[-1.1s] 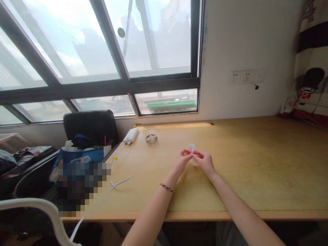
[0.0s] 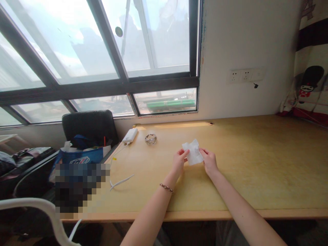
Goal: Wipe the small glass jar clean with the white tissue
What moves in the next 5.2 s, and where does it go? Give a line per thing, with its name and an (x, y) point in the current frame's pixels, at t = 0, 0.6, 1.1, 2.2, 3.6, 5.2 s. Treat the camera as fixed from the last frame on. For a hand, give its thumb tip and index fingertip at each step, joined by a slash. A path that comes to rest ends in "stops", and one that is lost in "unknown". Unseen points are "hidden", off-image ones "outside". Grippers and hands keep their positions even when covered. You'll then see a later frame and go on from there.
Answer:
white tissue: (193, 152) (194, 152) (195, 151) (194, 151) (200, 168) (193, 162)
small glass jar: (151, 139) (151, 139) (150, 139) (187, 146) (195, 155) (193, 151)
left hand: (189, 151)/(190, 150) (188, 151)/(188, 153) (149, 138)/(147, 141) (190, 150)/(188, 151) (198, 159)/(195, 154) (193, 153)/(195, 157)
right hand: (200, 149)/(197, 149) (198, 152)/(198, 151) (201, 151)/(199, 152) (201, 148)/(197, 148) (198, 152)/(196, 157) (197, 153)/(194, 153)

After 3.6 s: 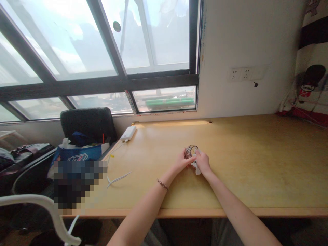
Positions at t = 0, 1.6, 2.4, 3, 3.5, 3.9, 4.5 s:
white tissue: (197, 167) (190, 161) (197, 163) (197, 163) (193, 161) (199, 161) (195, 164)
left hand: (194, 157)/(192, 152) (190, 152)/(192, 155) (189, 151)/(193, 153) (194, 158)/(193, 153) (187, 154)/(190, 158) (196, 159)/(195, 150) (187, 152)/(190, 157)

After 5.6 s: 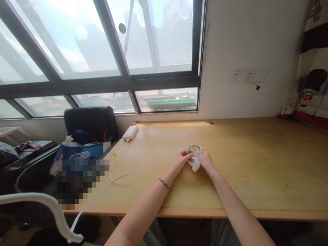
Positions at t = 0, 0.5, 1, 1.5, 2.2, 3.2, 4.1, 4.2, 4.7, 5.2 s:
white tissue: (196, 162) (197, 160) (197, 157) (196, 152) (201, 156) (201, 151) (199, 161) (199, 161) (204, 148) (194, 150)
left hand: (193, 154)/(194, 153) (192, 156)/(192, 162) (194, 157)/(192, 157) (195, 157)/(194, 152) (196, 156)/(195, 155) (198, 158)/(195, 155) (195, 156)/(191, 153) (194, 154)/(190, 152) (185, 149)/(186, 151) (187, 150)/(186, 152)
right hand: (196, 154)/(195, 157) (196, 154)/(193, 155) (194, 151)/(194, 155) (199, 154)/(197, 153) (202, 150)/(203, 152) (202, 150)/(203, 152) (195, 150)/(193, 155) (195, 151)/(193, 155) (208, 149)/(206, 144) (195, 154)/(193, 147)

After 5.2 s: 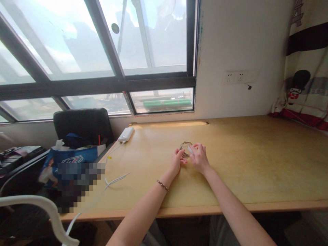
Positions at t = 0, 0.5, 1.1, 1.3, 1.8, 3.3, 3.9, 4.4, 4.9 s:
white tissue: (191, 150) (191, 149) (197, 147) (194, 148) (198, 146) (186, 144) (184, 145) (186, 151) (191, 153)
small glass jar: (186, 150) (188, 152) (188, 150) (188, 152) (189, 150) (193, 143) (190, 146) (190, 157) (195, 162)
left hand: (185, 150)/(183, 152) (190, 153)/(186, 154) (187, 152)/(186, 155) (186, 151)/(185, 157) (189, 153)/(188, 154) (183, 150)/(185, 148) (183, 147)/(187, 148) (185, 148)/(187, 153) (189, 153)/(192, 159)
right hand: (192, 153)/(190, 147) (191, 153)/(190, 156) (188, 154)/(189, 156) (183, 158)/(184, 155) (190, 152)/(189, 155) (202, 144)/(200, 143) (198, 146)/(195, 146) (194, 149)/(194, 154) (196, 150)/(198, 155)

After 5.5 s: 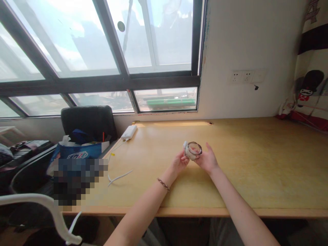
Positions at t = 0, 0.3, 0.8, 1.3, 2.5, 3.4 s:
white tissue: (186, 150) (190, 153) (192, 156) (188, 151) (192, 149) (201, 153)
small glass jar: (193, 150) (196, 153) (198, 159) (194, 154) (198, 158) (207, 152)
left hand: (186, 149)/(187, 150) (188, 150)/(191, 154) (192, 152)/(196, 159) (188, 150)/(194, 153) (192, 151)/(196, 154) (203, 165)/(209, 158)
right hand: (204, 144)/(194, 147) (200, 147)/(197, 147) (199, 148)/(200, 155) (202, 144)/(196, 148) (205, 145)/(200, 151) (215, 145)/(211, 149)

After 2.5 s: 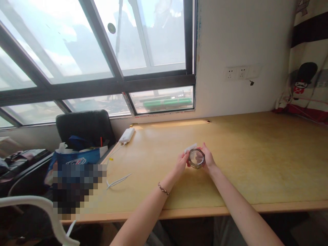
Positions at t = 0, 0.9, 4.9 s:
white tissue: (191, 148) (199, 153) (200, 154)
small glass jar: (196, 158) (205, 151) (204, 154)
left hand: (190, 151)/(195, 154) (202, 165)/(208, 157) (199, 164)/(207, 160)
right hand: (203, 144)/(198, 150) (214, 144)/(209, 147) (205, 147)/(205, 150)

